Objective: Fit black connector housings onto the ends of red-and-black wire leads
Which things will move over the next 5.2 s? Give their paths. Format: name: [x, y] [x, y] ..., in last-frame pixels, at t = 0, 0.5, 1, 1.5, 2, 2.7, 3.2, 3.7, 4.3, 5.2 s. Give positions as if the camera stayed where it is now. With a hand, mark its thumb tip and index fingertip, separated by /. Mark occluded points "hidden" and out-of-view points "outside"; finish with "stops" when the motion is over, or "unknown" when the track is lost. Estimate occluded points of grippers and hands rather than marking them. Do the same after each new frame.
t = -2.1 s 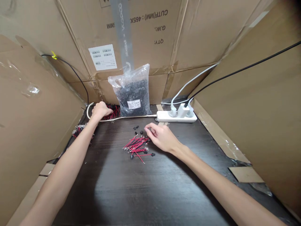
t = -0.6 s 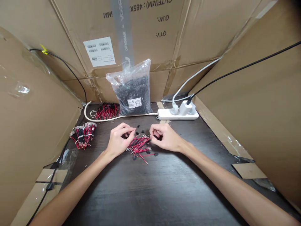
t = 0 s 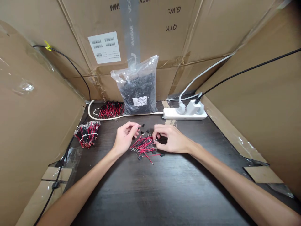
short black wire lead: [155, 138] [154, 128] [149, 121] [148, 122] [151, 125] [148, 128] [148, 128] [148, 129] [147, 131] [147, 131]
left hand: [139, 125]/[140, 127] [138, 126]/[139, 123] [137, 128]/[138, 123] [138, 129]/[139, 123] [141, 131]/[139, 126] [141, 131]/[141, 125] [142, 131]/[140, 126] [143, 132]/[141, 127] [144, 133]/[141, 128] [144, 134]/[143, 130]
right hand: [156, 142]/[156, 142] [155, 129]/[156, 131] [151, 117]/[148, 116] [152, 116]/[144, 121] [149, 124]/[145, 124] [147, 130]/[145, 127] [146, 130]/[144, 125] [146, 130]/[145, 123] [145, 131]/[144, 124] [144, 133]/[144, 126]

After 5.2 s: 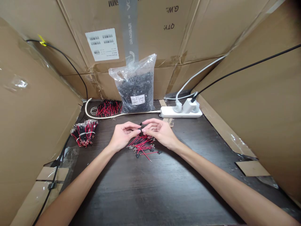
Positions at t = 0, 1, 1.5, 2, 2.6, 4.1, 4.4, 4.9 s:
small black connector housing: [141, 129] [140, 128] [138, 126] [131, 124] [131, 125] [134, 126] [137, 126] [140, 128]
short black wire lead: [145, 129] [145, 129] [143, 128] [137, 126] [138, 128] [140, 131] [142, 130] [145, 131]
short red wire lead: hidden hidden hidden hidden [143, 136] [150, 128] [157, 130] [150, 130]
left hand: [142, 132]/[141, 128] [141, 132]/[140, 127] [139, 129]/[137, 124] [131, 126]/[131, 123] [131, 127]/[132, 124] [135, 129]/[136, 125] [138, 129]/[138, 124] [141, 131]/[140, 127]
right hand: [142, 131]/[142, 125] [141, 132]/[142, 124] [144, 127]/[144, 123] [147, 137]/[148, 135] [146, 135]/[147, 137] [154, 122]/[155, 118] [149, 125]/[148, 118] [143, 130]/[144, 123]

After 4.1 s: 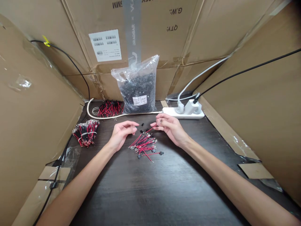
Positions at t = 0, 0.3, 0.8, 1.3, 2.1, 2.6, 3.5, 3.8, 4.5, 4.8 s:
small black connector housing: [136, 127] [139, 126] [142, 129] [143, 129] stops
short red wire lead: [151, 129] [159, 131] [152, 130] [152, 130] [151, 130] stops
left hand: [137, 130]/[138, 126] [140, 130]/[140, 124] [143, 132]/[142, 127] [144, 132]/[143, 128] [144, 133]/[142, 128] [144, 133]/[143, 129] [145, 133]/[143, 129] [144, 133]/[142, 129] [145, 134]/[144, 131] [145, 134]/[144, 131]
right hand: [156, 123]/[157, 119] [151, 125]/[150, 118] [145, 131]/[146, 124] [144, 131]/[146, 125] [144, 130]/[147, 126] [144, 131]/[147, 126] [144, 131]/[145, 125] [144, 131]/[146, 124] [144, 133]/[146, 125] [144, 133]/[146, 127]

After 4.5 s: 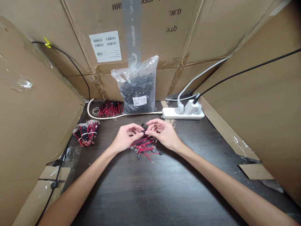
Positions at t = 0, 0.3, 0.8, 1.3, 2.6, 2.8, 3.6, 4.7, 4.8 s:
small black connector housing: [143, 131] [143, 131] [143, 132] [142, 131] [143, 131] [143, 131] [142, 129] [139, 127] [137, 125]
short red wire lead: [150, 131] [150, 130] [148, 132] [147, 132] [152, 131] [152, 131] [149, 130] [143, 128] [142, 128]
left hand: [145, 135]/[144, 131] [145, 134]/[144, 131] [145, 135]/[145, 133] [144, 135]/[143, 129] [143, 134]/[143, 131] [143, 135]/[143, 131] [144, 133]/[142, 129] [140, 129]/[140, 125] [138, 128]/[138, 124]
right hand: [144, 133]/[146, 125] [144, 134]/[146, 127] [146, 129]/[146, 125] [145, 130]/[145, 132] [145, 130]/[144, 134] [145, 130]/[144, 134] [144, 130]/[144, 132] [145, 129]/[149, 137] [145, 128]/[151, 137]

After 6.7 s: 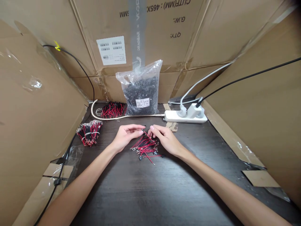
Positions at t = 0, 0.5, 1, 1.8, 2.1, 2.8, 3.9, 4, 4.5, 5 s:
small black connector housing: [143, 130] [145, 133] [143, 130] [138, 126] [136, 125] stops
short black wire lead: [147, 134] [147, 133] [146, 132] [143, 129] [143, 129] stops
short red wire lead: [147, 134] [147, 133] [146, 132] [143, 129] [143, 128] stops
left hand: [144, 133]/[145, 128] [147, 136]/[147, 132] [144, 133]/[144, 129] [139, 128]/[139, 124] [137, 127]/[137, 123] [137, 127]/[137, 123] stops
right hand: [150, 127]/[150, 138] [146, 134]/[148, 140] [147, 132]/[148, 138] [148, 131]/[149, 137] [148, 131]/[149, 138] [148, 131]/[152, 138] [147, 135]/[149, 132] [147, 134]/[149, 134] [147, 131]/[149, 134] [148, 130]/[149, 131]

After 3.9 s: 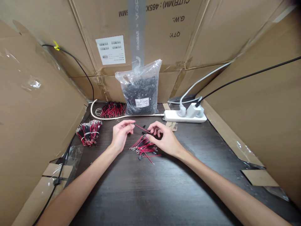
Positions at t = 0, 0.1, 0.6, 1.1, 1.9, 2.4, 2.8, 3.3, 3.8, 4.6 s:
right hand: [146, 135]/[148, 132] [146, 134]/[148, 134] [146, 131]/[149, 134] [148, 130]/[149, 131] [150, 127]/[151, 130] [150, 128]/[151, 130] [149, 129]/[152, 128] [152, 129]/[150, 127] [149, 128]/[149, 127] [149, 131]/[148, 128]

